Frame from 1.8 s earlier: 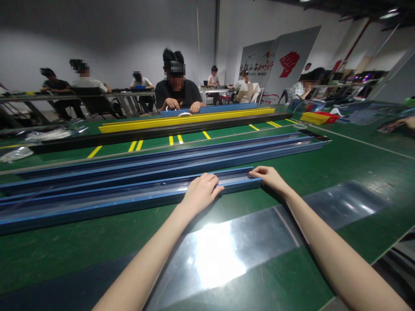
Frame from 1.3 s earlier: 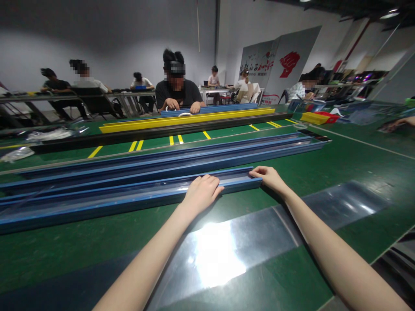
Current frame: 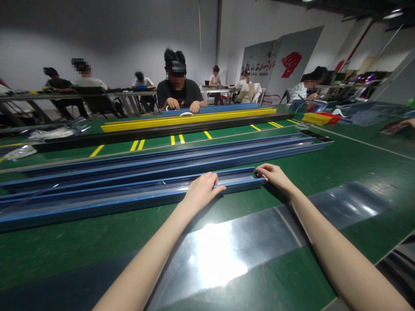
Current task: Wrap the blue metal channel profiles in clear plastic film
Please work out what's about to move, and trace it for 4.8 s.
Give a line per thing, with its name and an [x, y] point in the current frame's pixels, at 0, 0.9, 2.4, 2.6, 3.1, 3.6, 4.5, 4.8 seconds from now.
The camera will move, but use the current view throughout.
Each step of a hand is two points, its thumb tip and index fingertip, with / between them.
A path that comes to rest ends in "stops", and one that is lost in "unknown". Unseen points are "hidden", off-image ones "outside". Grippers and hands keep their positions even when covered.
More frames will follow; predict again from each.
left hand: [224, 187]/[216, 187] [224, 188]/[215, 187] [211, 191]/[209, 188] stops
right hand: [257, 169]/[257, 172] [243, 173]/[244, 180] [246, 181]/[251, 182] [240, 185]/[246, 182] [232, 187]/[232, 181] [232, 187]/[231, 179] stops

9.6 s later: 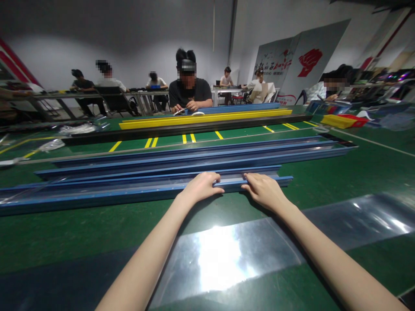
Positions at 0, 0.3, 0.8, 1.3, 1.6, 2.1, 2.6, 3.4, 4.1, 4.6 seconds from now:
blue metal channel profile: [148, 189] [149, 189] [149, 189] [149, 189] [149, 188] [148, 189] [155, 187] [156, 187] stops
clear plastic film strip: [153, 186] [153, 185] [154, 185] [154, 185] [154, 185] [152, 186] [159, 184] stops
right hand: [243, 185]/[245, 181] [243, 185]/[245, 181] [243, 186]/[244, 181] [242, 186]/[244, 182] [236, 187]/[238, 184] [237, 185]/[240, 186] [250, 183]/[253, 185] [243, 184]/[250, 184] [226, 188]/[233, 185] [233, 189]/[236, 183]

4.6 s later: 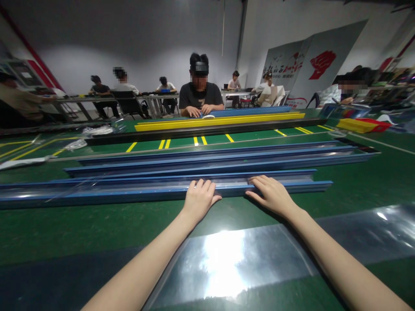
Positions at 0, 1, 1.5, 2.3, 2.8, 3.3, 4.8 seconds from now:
right hand: [248, 193]/[250, 187] [247, 191]/[247, 183] [248, 191]/[247, 183] [248, 190]/[246, 183] [248, 191]/[246, 183] [248, 190]/[246, 182] [235, 189]/[238, 190]

